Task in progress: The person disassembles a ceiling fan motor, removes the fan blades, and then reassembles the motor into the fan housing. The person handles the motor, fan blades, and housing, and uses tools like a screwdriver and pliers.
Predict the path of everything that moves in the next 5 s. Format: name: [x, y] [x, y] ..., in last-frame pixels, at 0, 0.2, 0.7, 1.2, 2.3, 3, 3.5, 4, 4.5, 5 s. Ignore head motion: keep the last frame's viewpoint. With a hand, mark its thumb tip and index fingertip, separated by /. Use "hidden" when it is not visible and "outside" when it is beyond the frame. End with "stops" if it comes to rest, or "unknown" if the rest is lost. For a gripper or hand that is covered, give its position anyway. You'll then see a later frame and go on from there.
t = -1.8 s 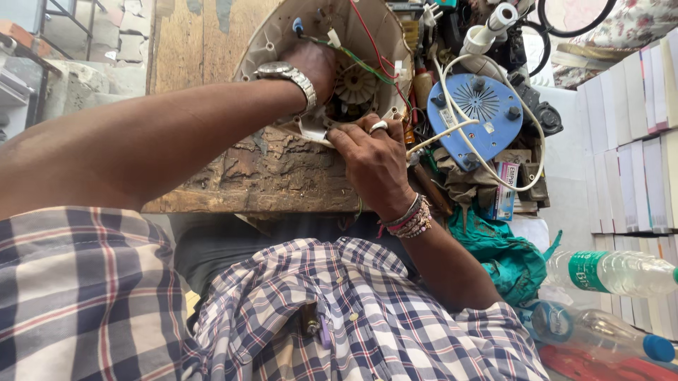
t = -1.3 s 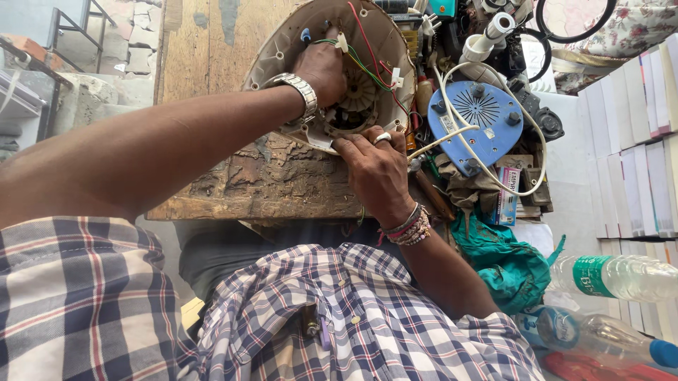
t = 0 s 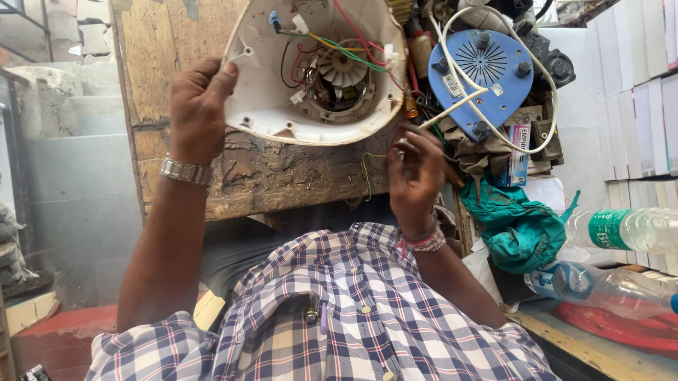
white teardrop-shaped plastic housing: [316, 66] [310, 56] [328, 51] [311, 66] [314, 61] [314, 74] [310, 65] [309, 66] [311, 76] [295, 74]
metal motor with white fan impeller: [341, 74] [337, 70] [347, 69] [335, 74] [338, 76] [335, 80] [323, 93] [329, 84] [335, 76] [312, 85]
left hand: [231, 68]/[243, 74] [223, 60]/[237, 63] [245, 39]/[258, 48] [224, 55]/[234, 50] [225, 44]/[234, 35] [225, 64]/[230, 46] [230, 56]/[236, 41] [235, 47]/[241, 33] [236, 55]/[238, 37] [229, 50]/[237, 43]
right hand: [384, 150]/[399, 131] [385, 115]/[385, 95] [402, 74]/[375, 59] [374, 130]/[382, 120] [330, 126]/[325, 120] [335, 129]/[329, 126] [314, 86]/[312, 85] [302, 77]/[303, 77] [343, 6]/[338, 10] [331, 87]/[337, 89]

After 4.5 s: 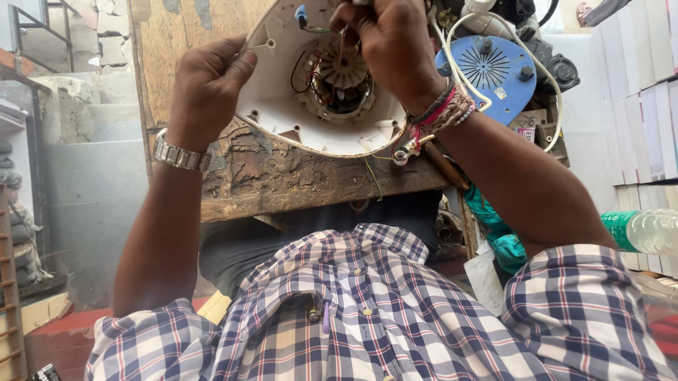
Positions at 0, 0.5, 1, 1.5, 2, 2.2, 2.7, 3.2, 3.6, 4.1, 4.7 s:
white teardrop-shaped plastic housing: [320, 76] [305, 75] [314, 77] [305, 79] [328, 51] [330, 57] [324, 58] [321, 73] [322, 76] [319, 77] [323, 57]
metal motor with white fan impeller: [343, 76] [321, 85] [333, 92] [334, 87] [351, 76] [351, 82] [347, 80] [344, 78] [345, 80] [345, 79] [347, 74]
left hand: [251, 56]/[254, 40] [245, 52]/[252, 46] [250, 51]/[253, 39] [242, 55]/[244, 46] [256, 16]/[262, 19] [256, 21]/[263, 26] [251, 28]/[258, 36] [249, 45]/[256, 58] [247, 36]/[250, 50] [243, 40]/[248, 39] [210, 90]/[199, 75]
right hand: [350, 10]/[346, 14] [339, 86]/[344, 88] [321, 53]/[337, 60] [345, 47]/[335, 54] [405, 20]/[396, 4] [406, 25]/outside [404, 44]/[399, 17] [397, 42]/[413, 55] [403, 46]/[414, 55] [400, 56]/[398, 35] [429, 132]/[432, 123]

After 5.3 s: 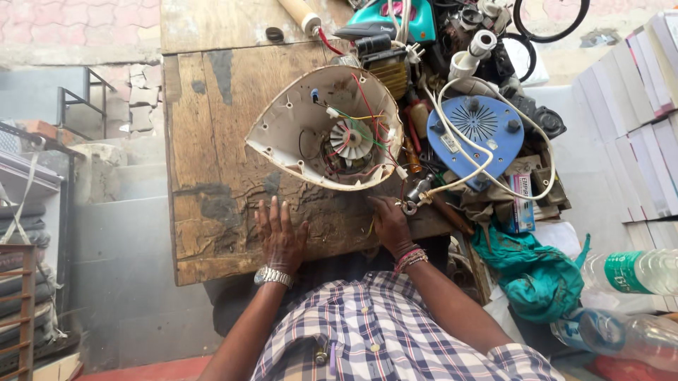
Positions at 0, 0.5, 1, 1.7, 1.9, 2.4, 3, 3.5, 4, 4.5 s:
left hand: [308, 221]/[285, 198] [306, 219]/[285, 196] [301, 221]/[296, 218] [305, 222]/[295, 211] [302, 224]/[294, 210] [307, 230]/[297, 236] [306, 230]/[302, 223] [324, 196]/[283, 154] [315, 178]/[286, 154] [312, 183]/[283, 157]
right hand: [375, 211]/[369, 196] [373, 212]/[367, 198] [375, 215]/[369, 205] [373, 216]/[368, 205] [374, 216]/[369, 207] [374, 219]/[369, 207] [375, 220]/[374, 207] [367, 210]/[370, 199] [357, 187]/[367, 164] [353, 187]/[363, 170]

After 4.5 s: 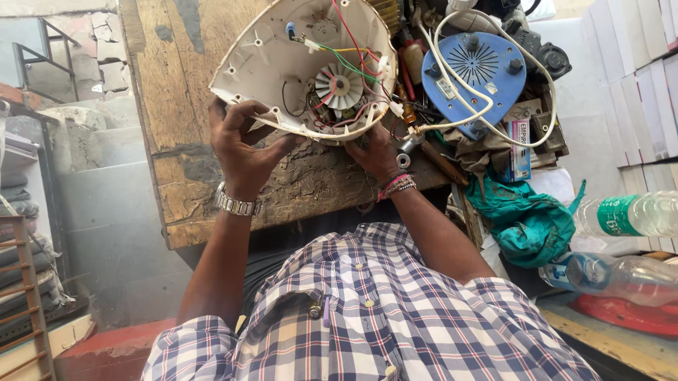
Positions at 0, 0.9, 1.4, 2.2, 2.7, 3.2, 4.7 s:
white teardrop-shaped plastic housing: [309, 68] [308, 73] [310, 86] [315, 81] [315, 83] [311, 77] [303, 87]
left hand: [299, 136]/[265, 108] [292, 136]/[260, 108] [291, 150]/[262, 124] [302, 143]/[272, 112] [325, 149]/[290, 108] [348, 150]/[344, 130] [349, 138]/[344, 138]
right hand: [344, 140]/[354, 121] [338, 141]/[341, 125] [356, 136]/[346, 123] [387, 126]/[395, 92] [382, 114]/[386, 89] [365, 139]/[355, 134] [352, 138]/[349, 130]

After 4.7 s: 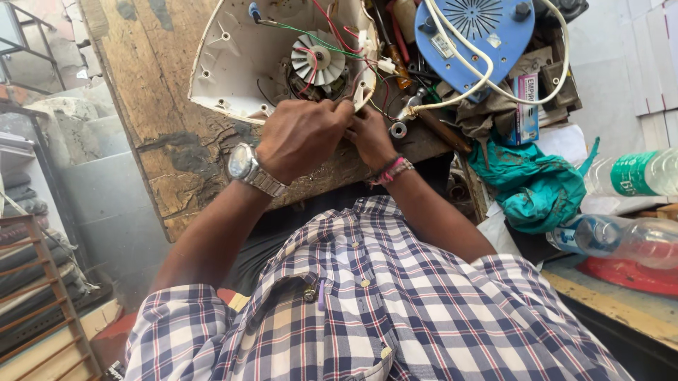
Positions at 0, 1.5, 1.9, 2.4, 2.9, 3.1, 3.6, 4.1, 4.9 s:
white teardrop-shaped plastic housing: [286, 58] [300, 106] [291, 115] [300, 122] [302, 117] [302, 117] [308, 121] stops
metal motor with white fan impeller: [317, 62] hidden hidden hidden [291, 66] [291, 66] [286, 65] stops
white conical plastic motor cover: hidden [301, 33] [282, 51] [290, 55] [180, 105] [214, 128] stops
left hand: [340, 115]/[334, 115] [249, 86]/[265, 84] [245, 91]/[247, 83] [265, 32]/[239, 9] [147, 99]/[146, 99] [191, 124]/[174, 123] [324, 110]/[230, 72] [327, 111]/[249, 70] [326, 112]/[244, 71]
right hand: [346, 110]/[342, 101] [296, 70]/[288, 39] [281, 89]/[268, 60] [326, 190]/[313, 173] [329, 194]/[319, 182] [338, 134]/[332, 119] [282, 92]/[294, 22] [283, 83]/[303, 31] [278, 87]/[298, 38]

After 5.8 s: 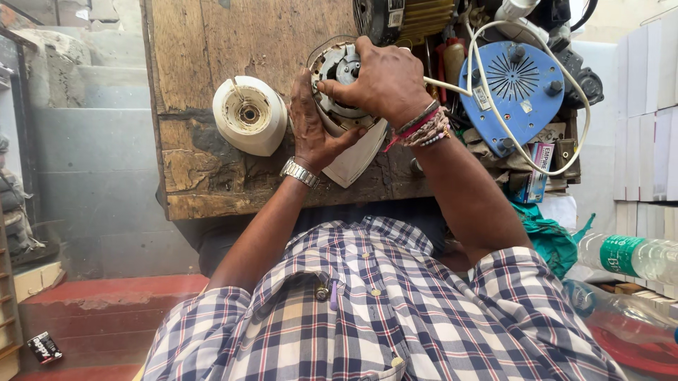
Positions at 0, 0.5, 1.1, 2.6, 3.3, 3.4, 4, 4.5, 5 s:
white teardrop-shaped plastic housing: [347, 131] [345, 134] [348, 136] [344, 132] [342, 137] [341, 137] [347, 131] [335, 127] [334, 126]
metal motor with white fan impeller: [345, 77] [346, 79] [347, 78] [347, 80] [351, 86] [349, 86] [343, 76] [336, 68] [328, 63]
left hand: [363, 131]/[304, 73] [364, 132]/[308, 72] [363, 131]/[309, 72] [308, 120]/[290, 101] [355, 94]/[344, 51] [355, 91]/[342, 50] [345, 82]/[338, 38] [339, 67]/[326, 24] [332, 60]/[317, 18]
right hand: [322, 91]/[363, 54] [324, 90]/[361, 56] [325, 92]/[359, 46] [333, 69]/[356, 53] [331, 148]/[392, 75] [330, 146]/[389, 75] [355, 125]/[383, 72] [376, 83]/[362, 83] [373, 82]/[360, 80]

